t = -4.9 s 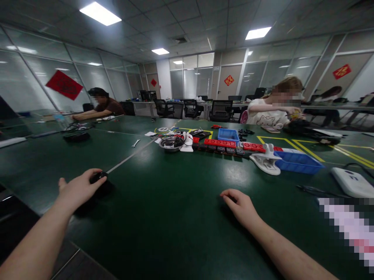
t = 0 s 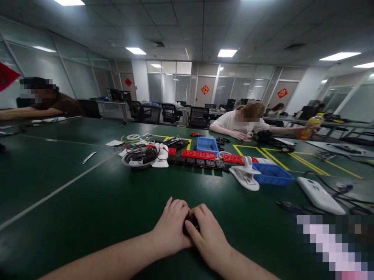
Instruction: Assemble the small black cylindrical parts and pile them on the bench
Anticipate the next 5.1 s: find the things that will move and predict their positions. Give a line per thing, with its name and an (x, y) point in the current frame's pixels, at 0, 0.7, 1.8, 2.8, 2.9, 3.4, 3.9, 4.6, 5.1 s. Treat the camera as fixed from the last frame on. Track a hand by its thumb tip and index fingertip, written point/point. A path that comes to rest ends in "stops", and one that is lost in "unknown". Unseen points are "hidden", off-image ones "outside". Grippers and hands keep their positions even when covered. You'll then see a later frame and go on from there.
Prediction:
black cylindrical part with center ring: (191, 226) (188, 226) (201, 233) (203, 243) (203, 244) (195, 245) (203, 243) (199, 245) (199, 242)
left hand: (193, 237)/(190, 220) (192, 242)/(194, 232) (203, 249)/(195, 231) (208, 275)/(202, 231) outside/(200, 235) (200, 261)/(195, 247) (206, 272)/(204, 234) (203, 264)/(196, 242) (208, 277)/(202, 234)
right hand: (188, 221)/(188, 220) (198, 236)/(192, 242) (198, 235)/(199, 228) (198, 252)/(199, 232) (195, 252)/(200, 238) (206, 255)/(192, 251) (201, 254)/(198, 230) (206, 249)/(195, 246) (207, 243)/(202, 226)

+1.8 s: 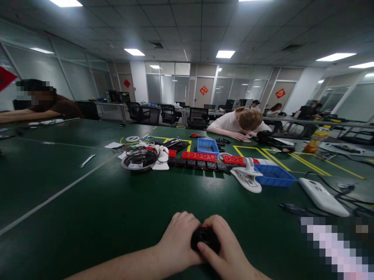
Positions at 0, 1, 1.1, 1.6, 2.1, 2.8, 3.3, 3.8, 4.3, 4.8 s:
black cylindrical part with center ring: (205, 240) (208, 251) (208, 253) (200, 253) (207, 251) (204, 253) (204, 250) (205, 253) (204, 248) (205, 252)
left hand: (207, 256)/(198, 237) outside/(206, 238) outside/(204, 242) (204, 270)/(199, 255) outside/(208, 241) (208, 273)/(199, 250) outside/(206, 240) (209, 276)/(199, 249) outside/(208, 239) (206, 271)/(199, 247)
right hand: (202, 242)/(203, 234) (203, 262)/(203, 239) (200, 262)/(204, 246) (212, 265)/(197, 261) (206, 263)/(203, 238) (211, 259)/(200, 256) (212, 252)/(206, 233) (206, 256)/(198, 245) (212, 252)/(204, 234) (204, 255)/(202, 244)

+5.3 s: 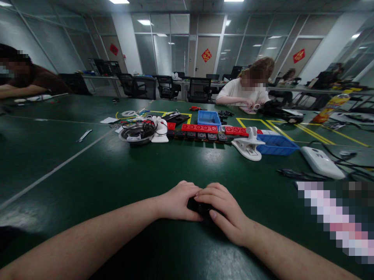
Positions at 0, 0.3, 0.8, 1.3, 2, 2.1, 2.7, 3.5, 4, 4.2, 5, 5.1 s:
left hand: (204, 223)/(206, 204) (211, 233)/(206, 194) (205, 217)/(198, 202) (203, 221)/(198, 206) (209, 222)/(198, 204) (205, 218)/(198, 204) (203, 228)/(200, 205) (202, 221)/(199, 208) (210, 234)/(208, 195) (210, 225)/(202, 201) (200, 219)/(200, 207) (200, 219)/(200, 207)
right hand: (210, 211)/(194, 203) (206, 213)/(202, 189) (203, 207)/(201, 200) (213, 205)/(202, 215) (201, 208)/(204, 201) (203, 207)/(202, 201) (212, 207)/(199, 208) (211, 208)/(198, 209) (207, 211)/(199, 195) (199, 210)/(203, 198) (211, 212)/(197, 213) (211, 212)/(198, 214)

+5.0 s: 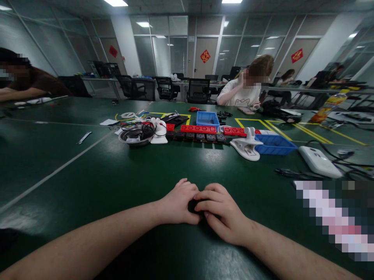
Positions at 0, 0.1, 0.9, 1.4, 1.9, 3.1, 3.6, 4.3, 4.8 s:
black cylindrical part with center ring: (196, 207) (196, 207) (200, 206) (195, 207) (204, 205) (204, 207) (197, 207) (205, 205) (197, 207)
left hand: (199, 218)/(199, 207) (199, 219)/(199, 207) (202, 219)/(197, 204) (199, 222)/(199, 208) (207, 220)/(200, 204) (206, 221)/(199, 205) (204, 221)/(199, 211) (207, 220)/(201, 203) (200, 218)/(199, 209)
right hand: (209, 212)/(195, 213) (209, 212)/(196, 214) (204, 209)/(196, 202) (210, 218)/(197, 222) (200, 207)/(202, 201) (199, 208)/(201, 202) (210, 211)/(196, 214) (200, 207)/(203, 201) (210, 211)/(200, 215)

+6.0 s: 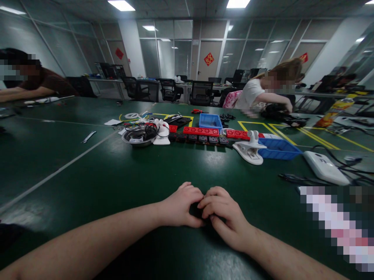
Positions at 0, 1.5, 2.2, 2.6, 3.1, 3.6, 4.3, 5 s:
black cylindrical part with center ring: (199, 211) (208, 211) (199, 215) (207, 211) (207, 215) (200, 218) (205, 215) (208, 214)
left hand: (204, 226)/(200, 212) (212, 232)/(205, 209) (204, 228)/(197, 217) (213, 238)/(207, 204) (208, 230)/(205, 214) (206, 235)/(206, 218) (206, 231)/(200, 217) (215, 243)/(210, 204)
right hand: (214, 215)/(206, 222) (203, 215)/(204, 202) (212, 217)/(202, 224) (206, 213)/(204, 203) (203, 212)/(203, 210) (208, 217)/(199, 216) (202, 215)/(203, 213) (203, 217)/(206, 205)

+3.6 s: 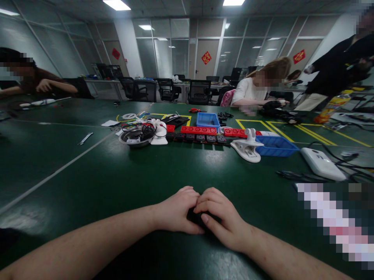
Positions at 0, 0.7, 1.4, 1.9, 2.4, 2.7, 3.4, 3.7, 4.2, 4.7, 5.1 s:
black cylindrical part with center ring: (197, 217) (202, 214) (204, 213) (200, 212) (198, 213) (204, 210) (196, 211) (199, 215) (203, 211) (196, 213) (202, 212)
left hand: (203, 234)/(203, 217) (203, 230)/(197, 216) (212, 242)/(207, 203) (203, 226)/(199, 211) (204, 232)/(202, 209) (209, 235)/(203, 203) (199, 226)/(197, 216) (203, 231)/(204, 212) (204, 226)/(199, 210) (199, 226)/(197, 217) (206, 231)/(208, 206)
right hand: (203, 216)/(195, 215) (198, 214)/(199, 212) (199, 216)/(202, 204) (201, 211)/(197, 207) (206, 214)/(193, 208) (200, 212)/(199, 201) (208, 217)/(197, 222) (207, 218)/(196, 216) (198, 212)/(201, 206) (209, 218)/(198, 223) (204, 214)/(197, 204)

